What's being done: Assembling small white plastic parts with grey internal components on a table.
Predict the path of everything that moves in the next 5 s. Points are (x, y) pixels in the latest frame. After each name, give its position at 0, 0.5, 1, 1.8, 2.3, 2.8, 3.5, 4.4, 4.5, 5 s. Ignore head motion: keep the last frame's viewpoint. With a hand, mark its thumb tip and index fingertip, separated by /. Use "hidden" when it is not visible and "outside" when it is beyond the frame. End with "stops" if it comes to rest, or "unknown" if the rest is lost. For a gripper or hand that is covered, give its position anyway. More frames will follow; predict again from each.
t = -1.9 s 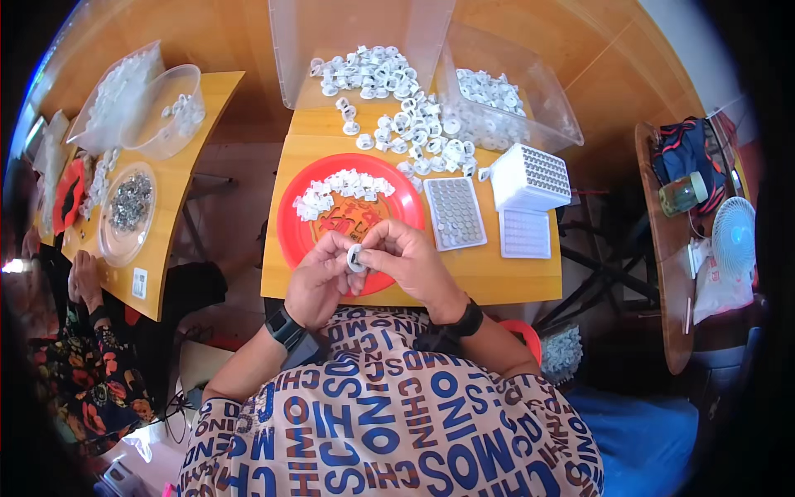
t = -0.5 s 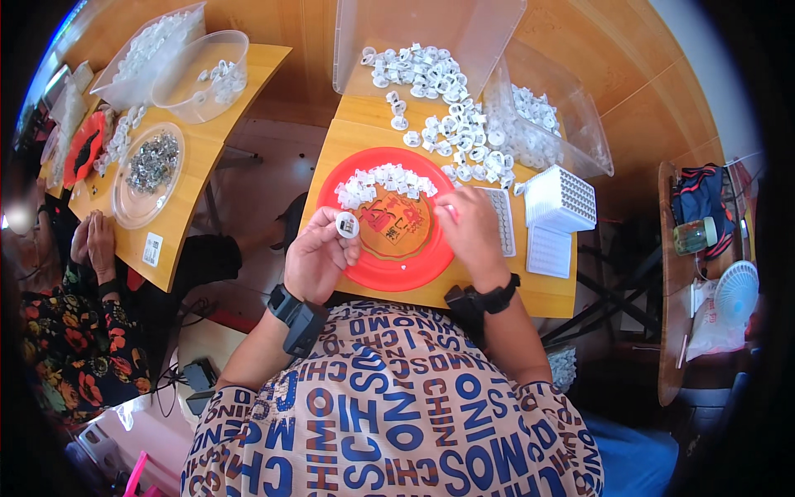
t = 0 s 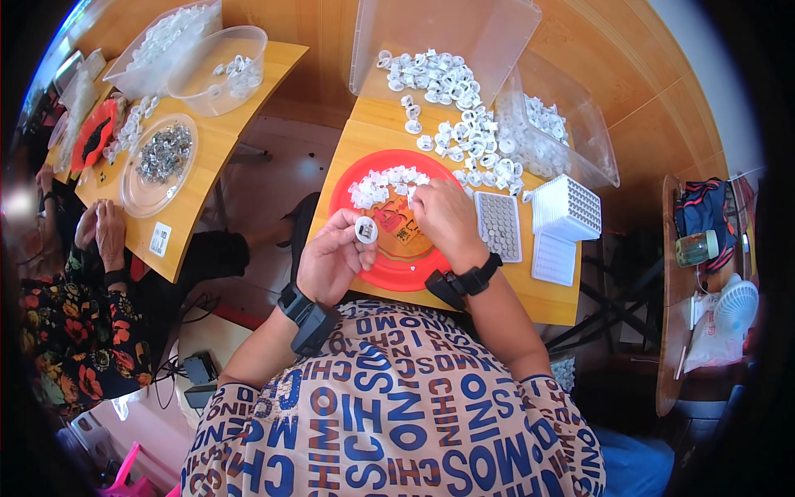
white plastic ring housing: (365, 230) (389, 241) (386, 241) (389, 238) (391, 245) (390, 243) (391, 240) (363, 223) (362, 224) (373, 229)
left hand: (348, 225)/(357, 223) (381, 231)/(387, 231) (378, 234)/(384, 232) (381, 233)/(383, 234) (385, 240)/(387, 239) (385, 239)/(387, 239) (383, 235)/(387, 231) (351, 220)/(355, 219) (351, 222)/(355, 219) (362, 226)/(366, 225)
right hand: (416, 200)/(423, 200) (390, 228)/(391, 229) (388, 227)/(390, 229) (394, 233)/(390, 226) (401, 244)/(394, 234) (403, 240)/(395, 233) (396, 247)/(398, 227) (427, 201)/(427, 193) (419, 203)/(422, 195) (415, 215)/(415, 206)

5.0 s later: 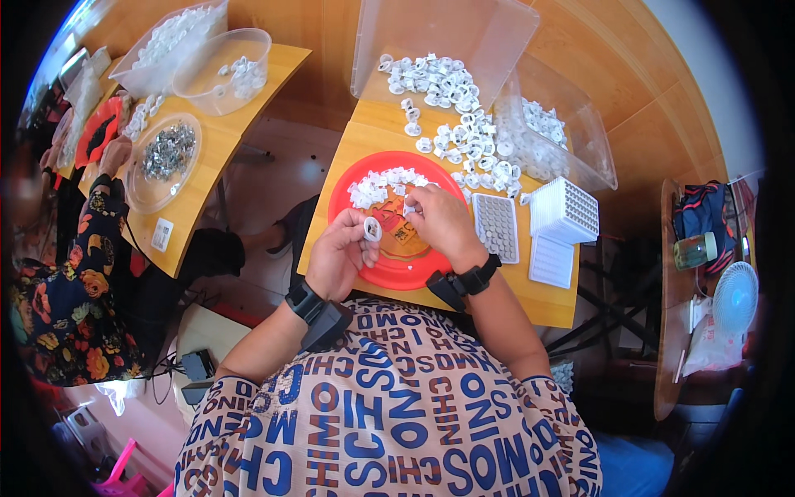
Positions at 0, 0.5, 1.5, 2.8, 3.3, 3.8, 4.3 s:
white plastic ring housing: (371, 229) (374, 230) (381, 232) (383, 231) (390, 230) (390, 235) (393, 237)
small white plastic cap: (409, 209) (404, 206) (416, 207) (401, 229) (397, 230) (391, 234) (393, 236)
left hand: (360, 225)/(365, 224) (363, 227)/(368, 226) (368, 226)/(375, 225) (366, 223)/(376, 221) (375, 224)/(385, 223) (375, 226)/(383, 226) (382, 230)/(388, 227)
right hand: (413, 217)/(413, 208) (411, 215)/(413, 207) (415, 190)/(414, 186) (409, 225)/(407, 223) (412, 225)/(411, 219) (402, 235)/(400, 232) (402, 235)/(406, 229)

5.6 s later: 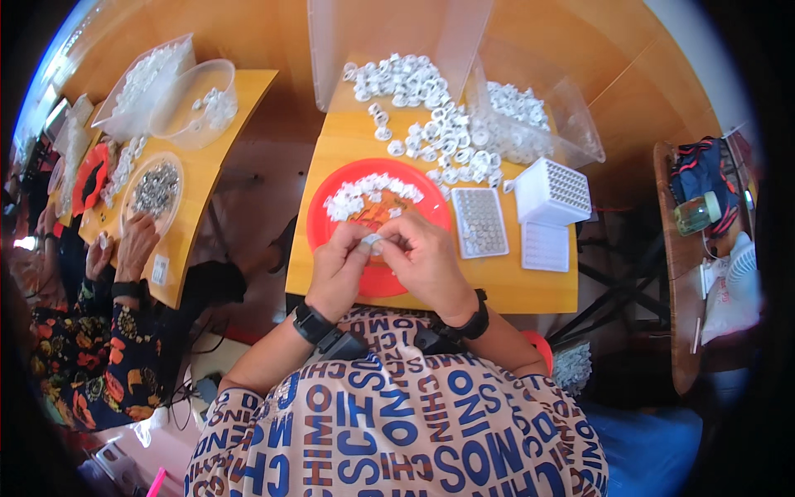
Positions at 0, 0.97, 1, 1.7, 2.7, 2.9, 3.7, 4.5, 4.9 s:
white plastic ring housing: (443, 191) (444, 188) (444, 188) (408, 219) (385, 249) (386, 250) (377, 242) (363, 242) (367, 247)
left hand: (365, 245)/(371, 239) (353, 246)/(363, 241) (352, 246)/(363, 241) (379, 244)/(382, 208) (381, 263)/(390, 234) (382, 262)/(394, 233) (376, 256)/(376, 231) (350, 239)/(358, 236) (352, 245)/(362, 241)
right hand: (385, 240)/(391, 236) (454, 189)/(451, 181) (453, 192)/(448, 184) (422, 210)/(409, 206) (395, 235)/(383, 249) (395, 235)/(382, 255) (394, 237)/(388, 244) (473, 234)/(474, 228) (468, 238)/(468, 236)

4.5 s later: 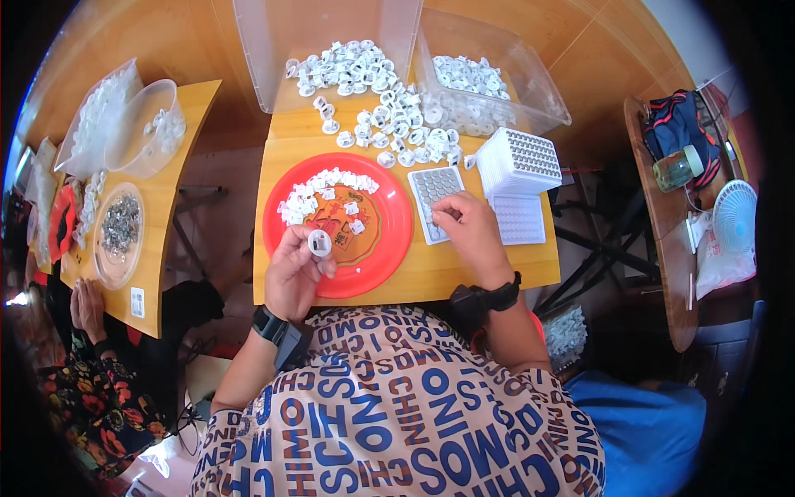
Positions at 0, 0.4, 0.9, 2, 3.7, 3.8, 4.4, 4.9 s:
white plastic ring housing: (319, 242) (324, 247) (334, 248) (325, 254) (336, 256) stops
left hand: (304, 242)/(313, 237) (308, 248)/(317, 241) (316, 249)/(327, 240) (308, 253)/(317, 248) (319, 255)/(329, 248) stops
right hand: (437, 216)/(437, 209) (432, 220)/(433, 218) (377, 237)/(379, 231) (438, 214)/(436, 209) (353, 259)/(359, 258) stops

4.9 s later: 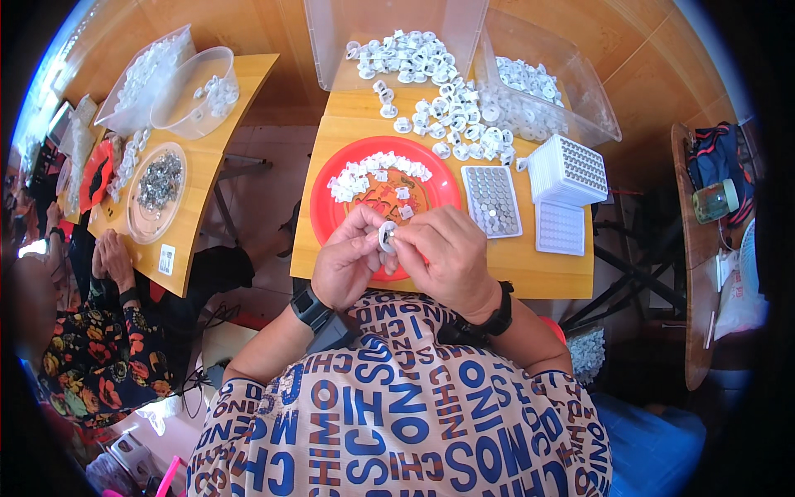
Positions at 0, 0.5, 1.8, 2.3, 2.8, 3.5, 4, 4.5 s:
white plastic ring housing: (388, 236) (385, 238) (388, 238) (387, 238) (388, 233) (382, 231) (379, 228) (361, 224)
left hand: (370, 230)/(381, 226) (369, 233)/(378, 228) (374, 230)/(385, 230) (373, 229)/(382, 228) (376, 226)/(382, 225) (373, 226)/(378, 225) (369, 224)/(374, 222) (352, 221)/(355, 218)
right hand: (403, 240)/(409, 238) (400, 244)/(405, 242) (391, 235)/(397, 232) (393, 237)/(394, 230) (392, 233)/(389, 224) (385, 224)/(382, 224) (381, 241)/(391, 229) (386, 216)/(389, 206)

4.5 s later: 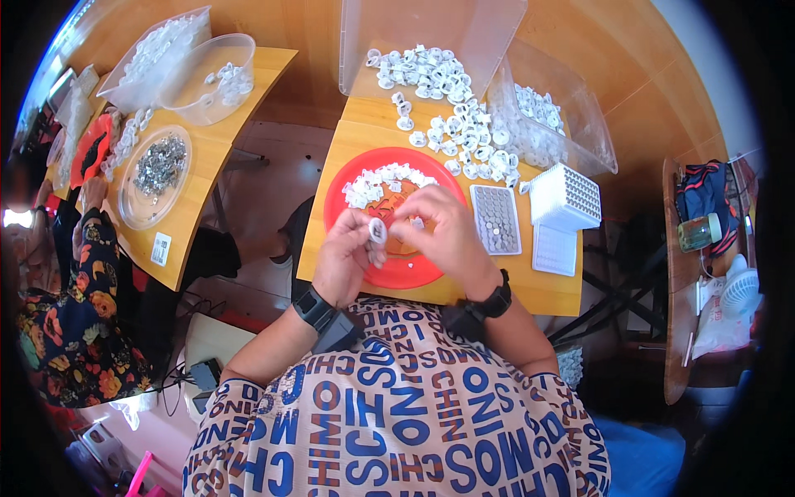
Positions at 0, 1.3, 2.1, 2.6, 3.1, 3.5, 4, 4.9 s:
white plastic ring housing: (376, 231) (378, 233) (388, 238) (389, 239) (389, 239) (389, 238) (388, 238) (398, 234)
small white plastic cap: hidden (404, 210) (398, 231) (393, 237) (391, 238) (390, 238) (388, 238) (398, 232)
left hand: (367, 227)/(370, 225) (365, 230)/(369, 227) (371, 230)/(379, 228) (373, 229)/(383, 229) (373, 227)/(383, 229) (373, 232)/(384, 229) (375, 229)/(383, 229) (389, 237)/(399, 229)
right hand: (402, 226)/(406, 217) (411, 208)/(407, 211) (412, 226)/(404, 222) (405, 232)/(398, 231) (405, 238)/(401, 234) (405, 238)/(402, 237) (403, 238)/(399, 236) (409, 237)/(413, 228)

